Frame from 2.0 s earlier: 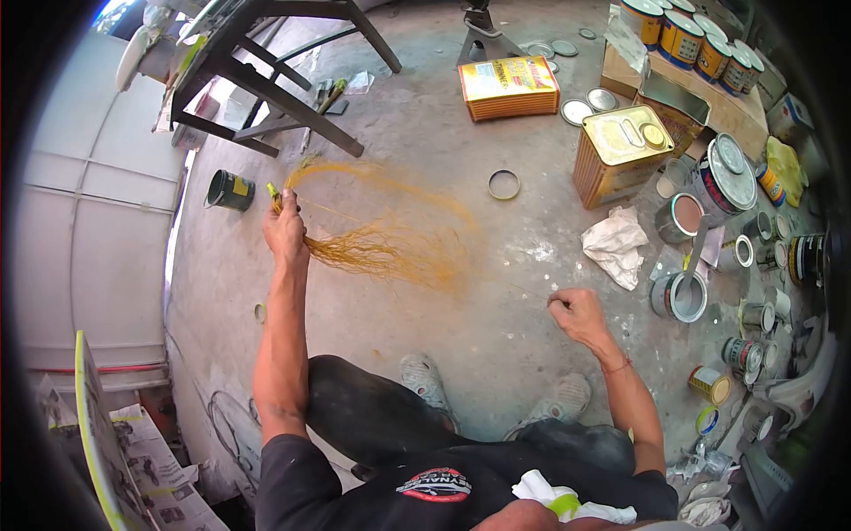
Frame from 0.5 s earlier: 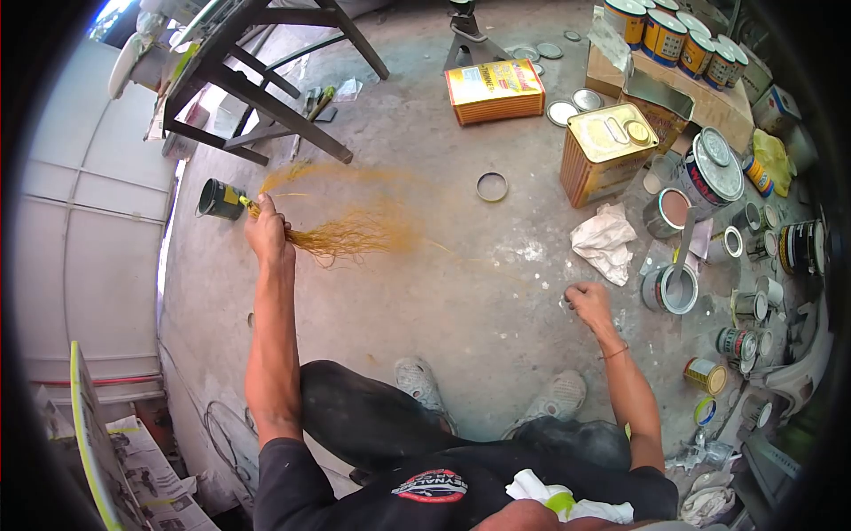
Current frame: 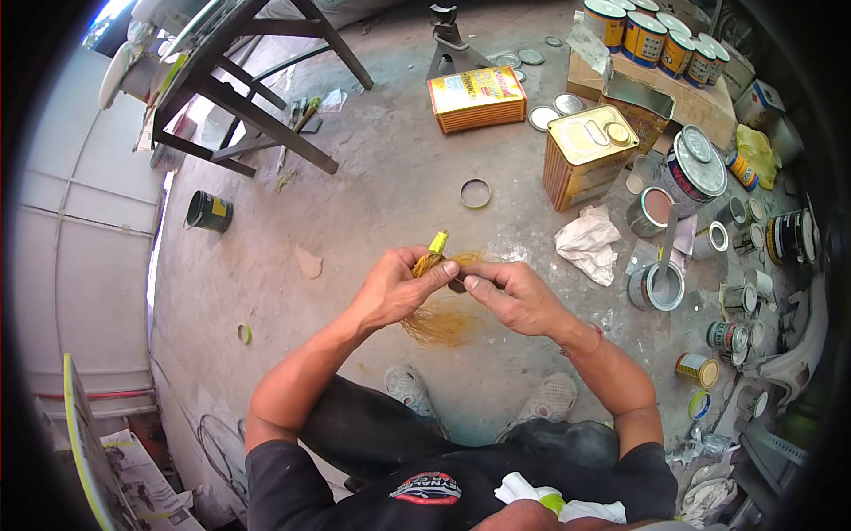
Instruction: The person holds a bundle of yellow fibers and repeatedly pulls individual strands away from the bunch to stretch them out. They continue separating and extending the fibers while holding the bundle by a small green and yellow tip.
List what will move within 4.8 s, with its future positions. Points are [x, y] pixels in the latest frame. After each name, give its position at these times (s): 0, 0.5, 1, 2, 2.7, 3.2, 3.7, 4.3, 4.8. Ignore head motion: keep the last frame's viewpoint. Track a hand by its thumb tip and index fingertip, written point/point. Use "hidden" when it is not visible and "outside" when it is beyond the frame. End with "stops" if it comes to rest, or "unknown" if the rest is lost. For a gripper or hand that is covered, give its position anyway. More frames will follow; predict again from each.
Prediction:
yellow fiber bundle with green taped tip: [431, 285] [438, 290] [281, 247] [437, 298] [446, 292] [417, 283] [278, 243] [445, 298] [446, 299]
left hand: [456, 264]/[446, 278] [450, 260]/[442, 271] [239, 200]/[246, 207] [454, 265]/[446, 281] [468, 281]/[466, 285] [424, 233]/[417, 246] [240, 197]/[251, 205] [464, 285]/[454, 297] [463, 283]/[462, 286]
right hand: [473, 280]/[462, 275] [485, 286]/[476, 289] [571, 296]/[576, 300] [472, 300]/[472, 289] [476, 286]/[462, 296] [487, 285]/[478, 287] [564, 294]/[559, 295] [476, 305]/[473, 292] [476, 299]/[470, 299]

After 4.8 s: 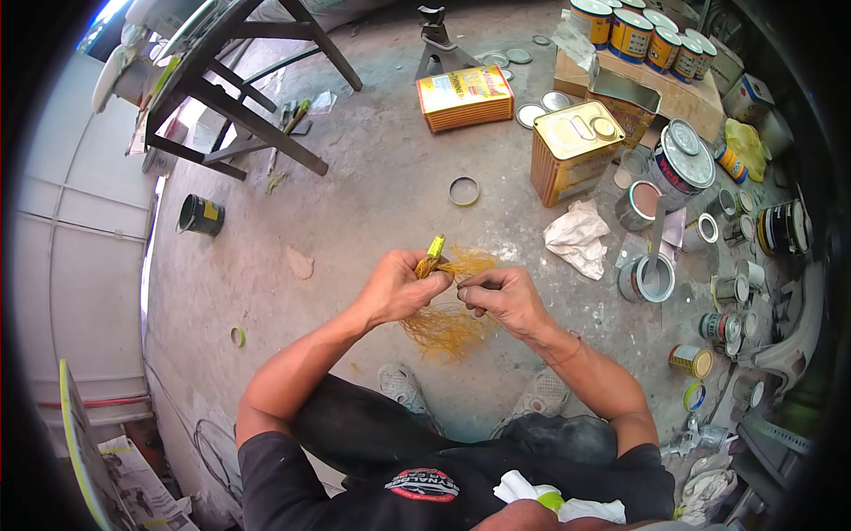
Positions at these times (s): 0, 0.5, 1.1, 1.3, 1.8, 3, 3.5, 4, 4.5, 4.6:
yellow fiber bundle with green taped tip: [435, 292] [447, 292] [355, 273] [336, 260] [419, 293] [368, 278] [318, 265] [353, 256] [353, 265] [351, 270]
left hand: [451, 275]/[450, 279] [457, 281]/[458, 284] [320, 214]/[330, 215] [307, 221]/[312, 226] [438, 281]/[438, 289] [363, 223]/[371, 246] [278, 202]/[286, 215] [369, 219]/[372, 238] [365, 222]/[359, 239] [367, 227]/[359, 246]
right hand: [465, 291]/[459, 292] [468, 286]/[461, 286] [499, 292]/[499, 293] [546, 312]/[544, 316] [470, 286]/[468, 278] [497, 271]/[496, 276] [510, 283]/[505, 293] [506, 263]/[509, 253] [490, 300]/[482, 309] [513, 296]/[502, 298]

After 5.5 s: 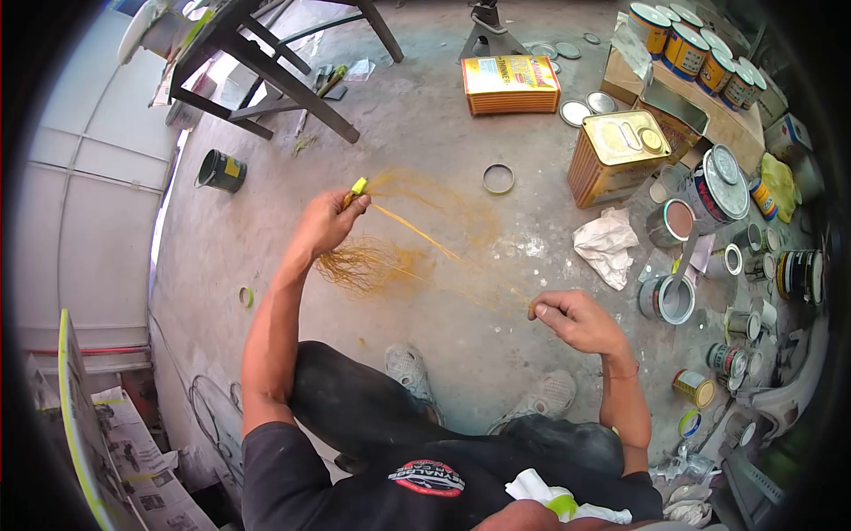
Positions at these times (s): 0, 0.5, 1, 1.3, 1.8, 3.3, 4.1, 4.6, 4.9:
yellow fiber bundle with green taped tip: [351, 250] [345, 235] [336, 234] [327, 226] [440, 254] [440, 265] [359, 227] [409, 264] [465, 296]
left hand: [368, 196]/[359, 211] [348, 175]/[340, 190] [332, 179]/[325, 190] [321, 173]/[328, 186] [464, 248]/[453, 266] [465, 260]/[456, 256] [348, 167]/[352, 177] [426, 234]/[429, 246] [474, 260]/[475, 276]
right hand: [544, 305]/[537, 308] [552, 293]/[543, 305] [575, 292]/[561, 295] [607, 290]/[607, 292] [496, 260]/[495, 252] [508, 278]/[507, 269] [561, 284]/[555, 283] [545, 285]/[540, 279] [489, 304]/[493, 283]

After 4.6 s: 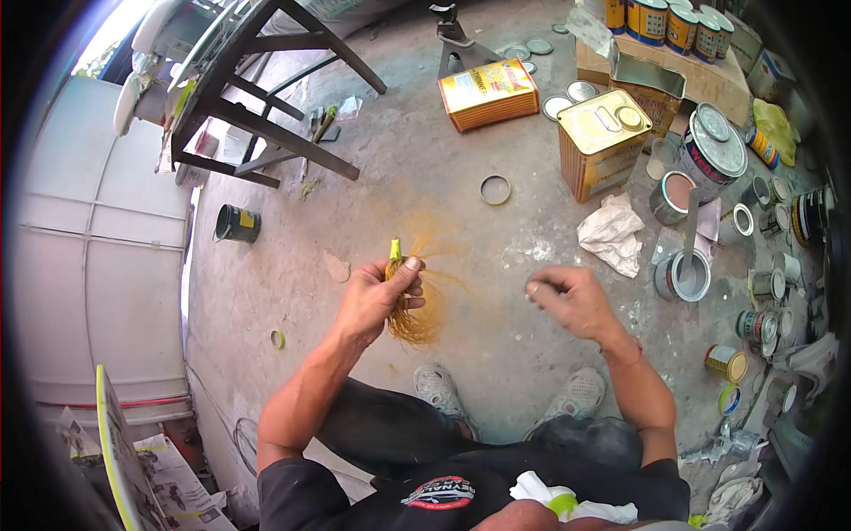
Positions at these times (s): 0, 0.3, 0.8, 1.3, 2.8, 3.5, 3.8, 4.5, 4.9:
yellow fiber bundle with green taped tip: [403, 289] [460, 311] [469, 309] [381, 274] [408, 275] [382, 250] [450, 290] [278, 266] [398, 270]
left hand: [413, 259]/[421, 269] [463, 276]/[470, 290] [476, 278]/[481, 296] [360, 213]/[368, 224] [401, 221]/[405, 233] [404, 224]/[401, 249] [468, 269]/[469, 274] [229, 233]/[242, 240] [429, 246]/[417, 260]
right hand: [537, 288]/[533, 283] [484, 315]/[485, 294] [491, 299]/[490, 289] [528, 298]/[522, 300] [504, 296]/[496, 305] [516, 264]/[511, 252] [473, 286]/[463, 279] [586, 293]/[585, 295] [500, 267]/[499, 255]

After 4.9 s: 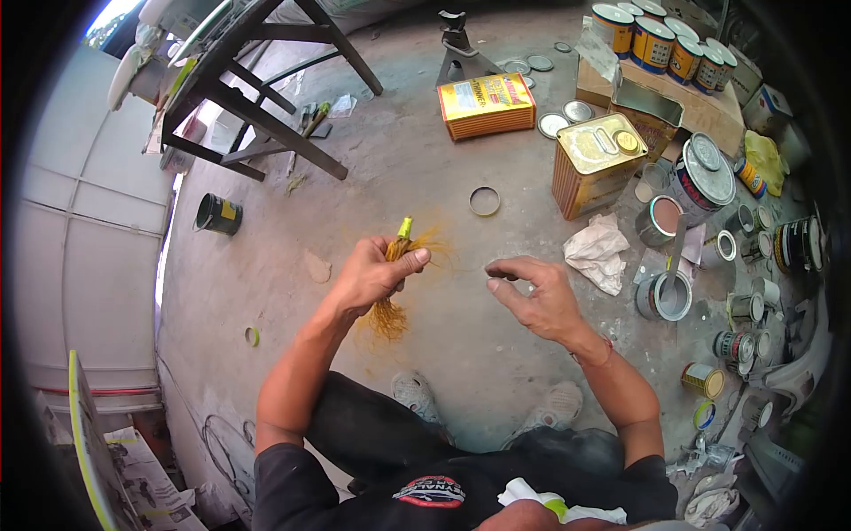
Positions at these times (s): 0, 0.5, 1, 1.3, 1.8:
yellow fiber bundle with green taped tip: [394, 276] [447, 299] [273, 256] [346, 252] [450, 300]
left hand: [428, 254]/[413, 267] [465, 279]/[455, 288] [230, 216]/[240, 226] [364, 226]/[356, 247] [474, 291]/[459, 299]
right hand: [498, 280]/[497, 268] [478, 293]/[469, 301] [555, 319]/[559, 317] [551, 277]/[552, 277] [476, 308]/[469, 298]

